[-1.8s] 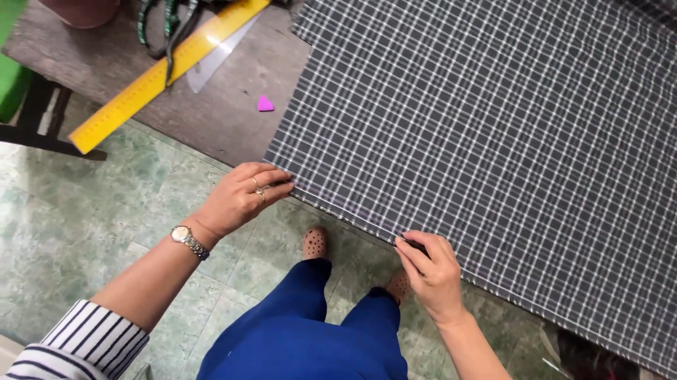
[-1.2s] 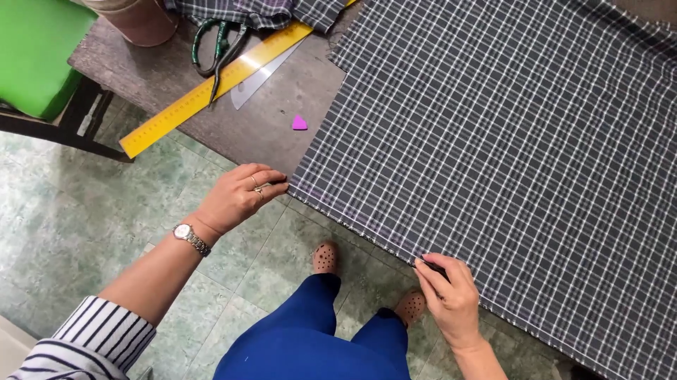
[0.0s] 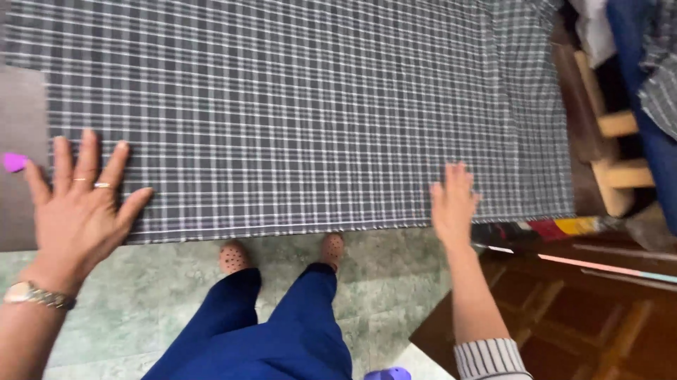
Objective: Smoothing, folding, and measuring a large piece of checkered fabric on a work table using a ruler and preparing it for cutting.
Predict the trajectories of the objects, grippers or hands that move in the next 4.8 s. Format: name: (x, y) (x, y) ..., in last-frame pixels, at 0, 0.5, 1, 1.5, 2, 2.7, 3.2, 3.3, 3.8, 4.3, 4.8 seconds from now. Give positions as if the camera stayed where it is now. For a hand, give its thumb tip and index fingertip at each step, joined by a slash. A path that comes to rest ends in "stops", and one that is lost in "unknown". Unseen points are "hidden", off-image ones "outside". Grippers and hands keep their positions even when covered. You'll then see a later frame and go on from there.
cut checkered fabric piece with purple chalk marks: outside outside outside outside outside outside outside outside outside outside (241, 79)
left hand: (147, 195)/(123, 143) (119, 195)/(88, 147) outside outside outside outside outside outside unknown
right hand: (438, 186)/(450, 166) (475, 189)/(490, 175) (418, 161)/(423, 147) (262, 139)/(254, 137) (259, 79)/(253, 83) outside outside outside outside outside (467, 61)/(461, 56)

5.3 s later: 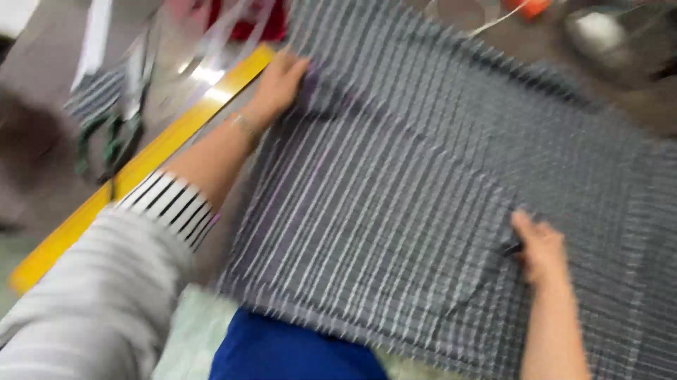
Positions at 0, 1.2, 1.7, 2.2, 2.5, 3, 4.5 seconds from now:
cut checkered fabric piece with purple chalk marks: (365, 222) (370, 207) (380, 217) (370, 220) (361, 213) (373, 213) (368, 207)
left hand: (308, 58)/(301, 71) (312, 66)/(300, 73) (306, 77)/(311, 67) (293, 71)/(287, 52) (262, 113)/(274, 95) (256, 162)/(249, 139) (225, 237)/(231, 235)
right hand: (515, 217)/(524, 223) (517, 191)/(535, 216) (514, 196)/(528, 193) (521, 202)/(523, 197) (521, 262)/(516, 260) (495, 312)/(493, 313) (487, 318)/(491, 321)

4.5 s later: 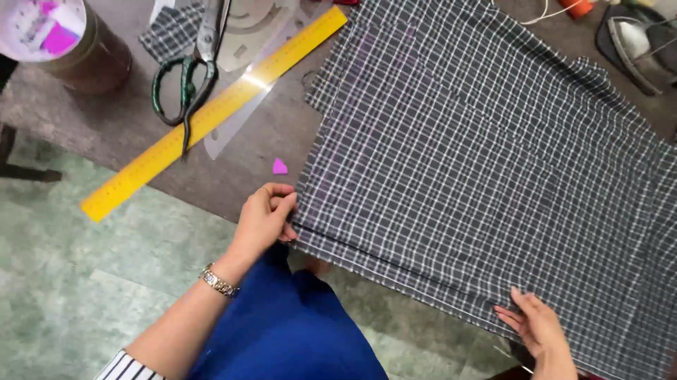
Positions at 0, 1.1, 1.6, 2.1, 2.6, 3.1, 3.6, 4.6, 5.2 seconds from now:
cut checkered fabric piece with purple chalk marks: (423, 179) (428, 187) (425, 192) (422, 193) (422, 195) (422, 194) (423, 191) (421, 192) (395, 181)
left hand: (294, 195)/(294, 195) (319, 202)/(301, 201) (299, 207)/(282, 210) (301, 213)/(285, 216) (293, 222)/(280, 225) (300, 224)/(283, 223) (299, 222)/(281, 223) (298, 222)/(279, 220) (251, 205)/(237, 195)
right hand: (512, 290)/(514, 293) (513, 292)/(531, 295) (497, 299)/(516, 301) (509, 303)/(527, 304) (501, 300)/(518, 301) (502, 298)/(518, 298) (502, 300)/(522, 304) (499, 298)/(507, 303) (516, 311)/(507, 311)

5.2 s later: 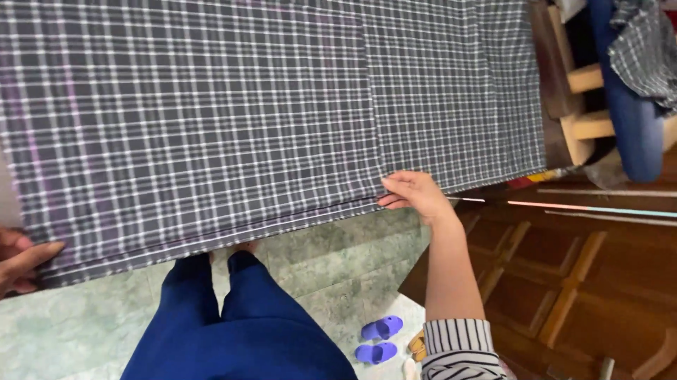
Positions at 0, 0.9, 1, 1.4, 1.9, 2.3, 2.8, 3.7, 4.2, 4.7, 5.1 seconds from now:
cut checkered fabric piece with purple chalk marks: (196, 121) (201, 120) (210, 120) (237, 135) (231, 121) (219, 119) (216, 112) (204, 97) stops
left hand: (59, 248)/(32, 248) (59, 245)/(42, 254) (67, 248)/(45, 260) (65, 253)/(37, 267) (79, 248)/(49, 258) (71, 246)/(44, 257) (98, 245)/(88, 256) (85, 245)/(73, 254) (83, 244)/(75, 253) (73, 246)/(48, 248) (63, 176)/(36, 153)
right hand: (382, 183)/(379, 185) (375, 186)/(394, 194) (374, 189)/(392, 197) (375, 193)/(391, 196) (221, 51)/(234, 57) outside outside outside outside outside outside

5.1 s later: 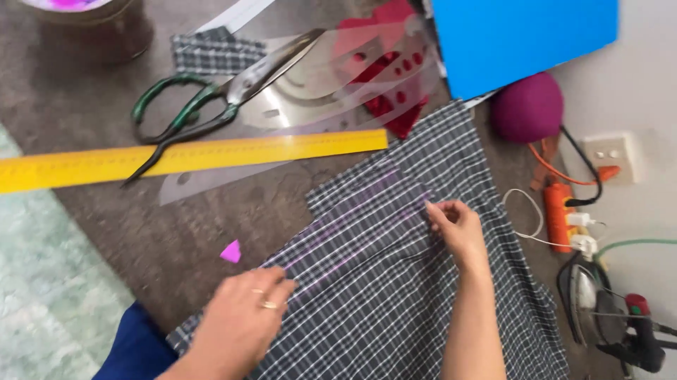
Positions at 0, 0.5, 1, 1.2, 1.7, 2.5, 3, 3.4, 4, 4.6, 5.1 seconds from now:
cut checkered fabric piece with purple chalk marks: (354, 301) (360, 283) (360, 288) (353, 311) (353, 311) (358, 332) (360, 341) (371, 345) (333, 330) (337, 323) (379, 339)
left hand: (283, 309)/(293, 284) (326, 271)/(350, 246) (338, 274)/(355, 246) (338, 268)/(356, 245) (385, 232)/(402, 211) (388, 182)/(398, 158) (391, 182)/(398, 170) (394, 176)/(396, 165) (393, 226)/(412, 210) (374, 246)/(395, 220) (387, 333)/(421, 307)
right hand: (428, 205)/(432, 211) (408, 174)/(415, 170) (408, 171)/(414, 175) (450, 171)/(446, 172) (493, 379)/(490, 377) (457, 378)/outside outside outside outside outside (381, 353)/(414, 327)

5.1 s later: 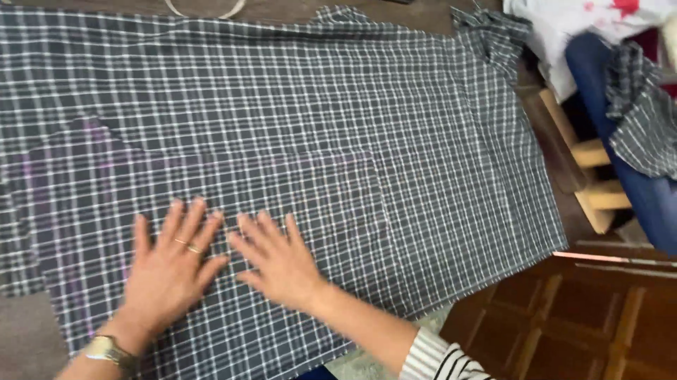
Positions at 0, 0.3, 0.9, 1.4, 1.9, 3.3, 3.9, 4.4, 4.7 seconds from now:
cut checkered fabric piece with purple chalk marks: (222, 253) (222, 253) (222, 253) (222, 253) (258, 255) (260, 269) (265, 269) (262, 273) (249, 279)
left hand: (222, 260)/(214, 213) (107, 196)/(72, 162) (191, 220)/(173, 182) (317, 330)/(320, 317) (363, 334)/(363, 330) (355, 343)/(359, 336) (354, 342)/(359, 337) (357, 343)/(361, 337) (350, 349)/(353, 343)
right hand: (239, 273)/(230, 229) (402, 166)/(412, 147) (430, 266)/(422, 259) (421, 298)/(416, 295) (416, 311)/(414, 312) stops

